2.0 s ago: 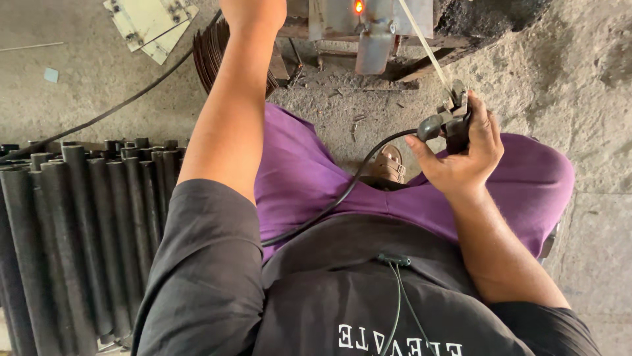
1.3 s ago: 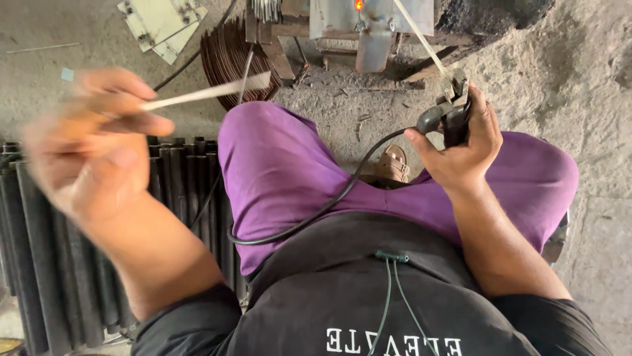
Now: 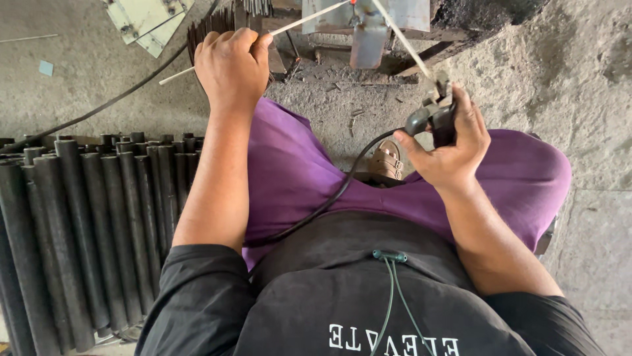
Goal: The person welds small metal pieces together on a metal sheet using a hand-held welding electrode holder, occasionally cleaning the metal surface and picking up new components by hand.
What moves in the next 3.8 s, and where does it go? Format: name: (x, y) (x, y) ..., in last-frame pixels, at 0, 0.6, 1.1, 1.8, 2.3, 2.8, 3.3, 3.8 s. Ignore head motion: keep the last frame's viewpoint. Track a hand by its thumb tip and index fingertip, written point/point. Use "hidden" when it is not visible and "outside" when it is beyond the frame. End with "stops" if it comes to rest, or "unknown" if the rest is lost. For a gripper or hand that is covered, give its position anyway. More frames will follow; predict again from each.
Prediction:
black welding electrode holder: (440, 113) (425, 114) (420, 112) (426, 113) (419, 112) (425, 112) (418, 109) (435, 107)
loose welding rod: (257, 41) (250, 42) (249, 46) (250, 52) (250, 56) (243, 56) (233, 48) (231, 39)
left hand: (269, 34)/(252, 48) (271, 34)/(261, 37) (270, 31)/(255, 46) (267, 35)/(253, 51) (267, 37)/(257, 50) (261, 30)/(249, 46) (240, 33)/(238, 33) (234, 28)/(232, 23)
right hand: (395, 131)/(455, 86) (389, 128)/(438, 85) (385, 130)/(434, 83) (386, 130)/(443, 81) (384, 131)/(433, 84) (387, 128)/(441, 82) (383, 129)/(431, 84) (399, 115)/(451, 78)

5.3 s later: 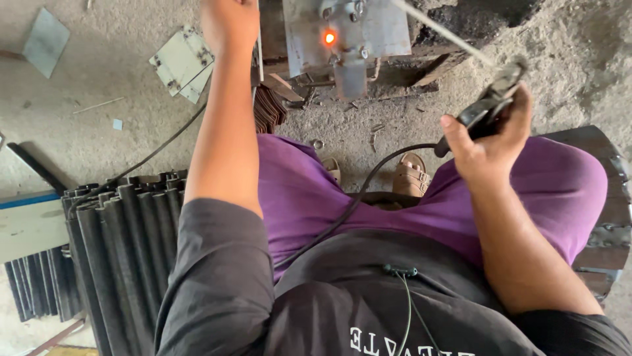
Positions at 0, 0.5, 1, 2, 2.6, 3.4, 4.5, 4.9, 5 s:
black welding electrode holder: (486, 107) (470, 101) (466, 96) (455, 95) (454, 99) (431, 108) stops
loose welding rod: (259, 25) (266, 65) stops
left hand: outside/(236, 1) (347, 136)/(346, 136) (363, 143)/(358, 141) (357, 144)/(351, 137) (357, 143)/(350, 138) (357, 143)/(353, 133) (361, 146)/(355, 144) stops
right hand: (449, 117)/(501, 84) (437, 111)/(469, 79) (435, 107)/(465, 74) (427, 105)/(451, 80) (423, 106)/(448, 80) (401, 124)/(433, 84) (398, 131)/(450, 85) stops

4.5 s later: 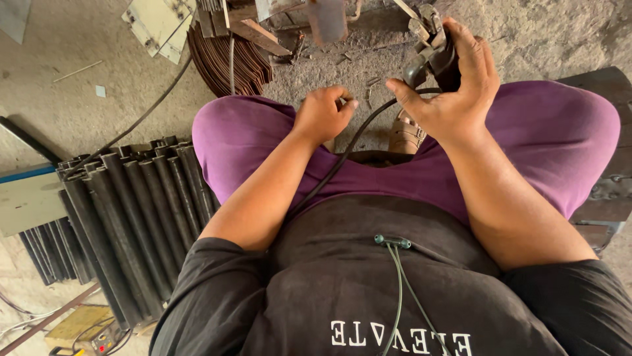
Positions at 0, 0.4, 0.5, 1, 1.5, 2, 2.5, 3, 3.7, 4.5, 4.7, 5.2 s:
black welding electrode holder: (434, 51) (431, 50) (430, 51) (434, 50) (436, 53) (504, 40) (616, 24) outside outside outside outside outside
steel plate with welded tab: (326, 10) (326, 10) (326, 10) (326, 10) (326, 10) (326, 10) (326, 10) outside outside (331, 9) stops
left hand: (356, 103)/(350, 101) (355, 104)/(350, 102) (355, 104)/(350, 100) (354, 105)/(350, 99) (356, 105)/(350, 100) (366, 126)/(358, 112) (364, 123)/(369, 117) (320, 20)/(344, 18) (257, 6)/(280, 20) (281, 60)/(283, 48) stops
right hand: (390, 83)/(449, 25) (390, 81)/(446, 24) (390, 81)/(444, 28) (392, 86)/(446, 25) (396, 82)/(449, 23) (525, 7)/outside outside/(620, 7) outside outside (448, 20)/outside (450, 4)/outside (455, 7)/outside

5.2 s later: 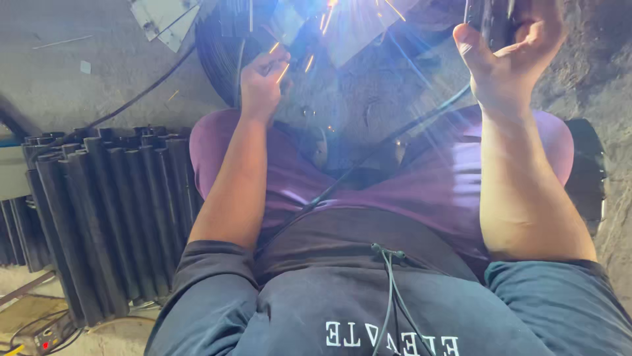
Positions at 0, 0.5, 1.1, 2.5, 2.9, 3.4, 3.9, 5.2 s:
black welding electrode holder: (489, 20) (475, 47) (480, 34) (573, 162) (556, 176) (561, 181) hidden (577, 210)
steel plate with welded tab: (354, 18) (349, 26) (347, 21) outside outside outside (456, 44) (496, 196)
left hand: (283, 64)/(286, 53) (280, 64)/(282, 54) (280, 62)/(282, 52) (271, 18)/(281, 22) outside outside outside outside
right hand: (460, 36)/(498, 1) (448, 45)/(486, 18) (442, 41)/(480, 17) (591, 154)/(558, 140) (571, 165)/(566, 167) (591, 148)/(591, 136) (528, 113)/(506, 91) (475, 165)/(459, 158)

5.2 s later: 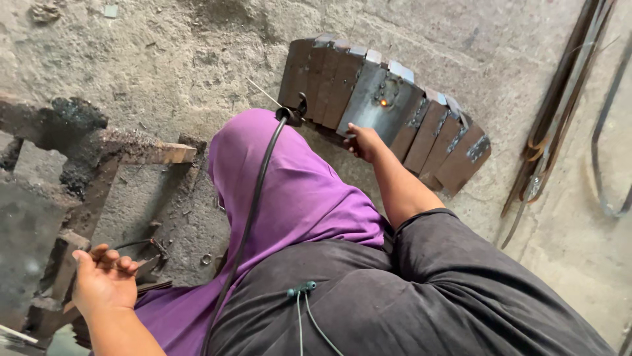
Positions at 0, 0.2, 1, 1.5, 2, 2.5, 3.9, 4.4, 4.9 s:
steel plate with welded tab: (379, 103) (365, 97) stops
curved blue-grey steel sheet: hidden hidden hidden (152, 346) outside outside outside outside outside
rusty metal strip: hidden hidden hidden hidden hidden hidden hidden (34, 45) (20, 39)
left hand: (72, 255)/(103, 251) (82, 267)/(107, 263) (204, 310)/(214, 305) (224, 275)/(227, 284) (211, 304)/(210, 312) outside (174, 217)/(161, 204) (191, 213)/(172, 198) (183, 204)/(163, 196)
right hand: (344, 115)/(337, 126) (352, 98)/(348, 103) (273, 66)/(271, 68) (301, 93)/(289, 90) (305, 96)/(294, 93) (297, 150)/(287, 146) (80, 74)/(73, 62) (25, 50)/(23, 27) outside

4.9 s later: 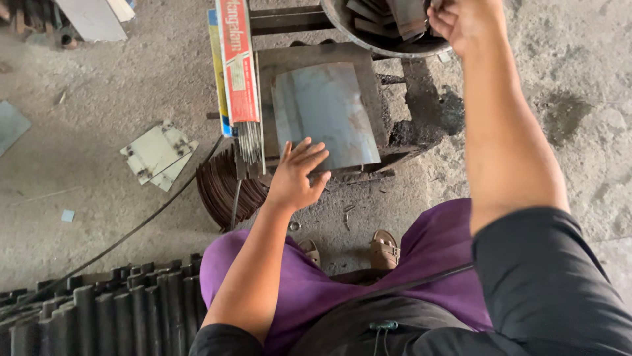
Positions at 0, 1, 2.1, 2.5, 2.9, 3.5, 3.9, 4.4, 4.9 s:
black welding electrode holder: (558, 275) (558, 275) (603, 203) (560, 248) (502, 240) (453, 211) (446, 204) (444, 203) (443, 199)
curved blue-grey steel sheet: (324, 117) (333, 162) stops
rusty metal strip: (410, 17) (333, 147) (326, 133) stops
left hand: (327, 171)/(325, 152) (332, 167)/(334, 163) (326, 148)/(328, 147) (327, 152)/(328, 150) (327, 154)/(328, 154) stops
right hand: outside (509, 178)/(515, 169) (607, 163)/(587, 155) (582, 129)/(528, 111) (476, 146)/(483, 126) (419, 170)/(454, 139) (409, 175)/(447, 146) stops

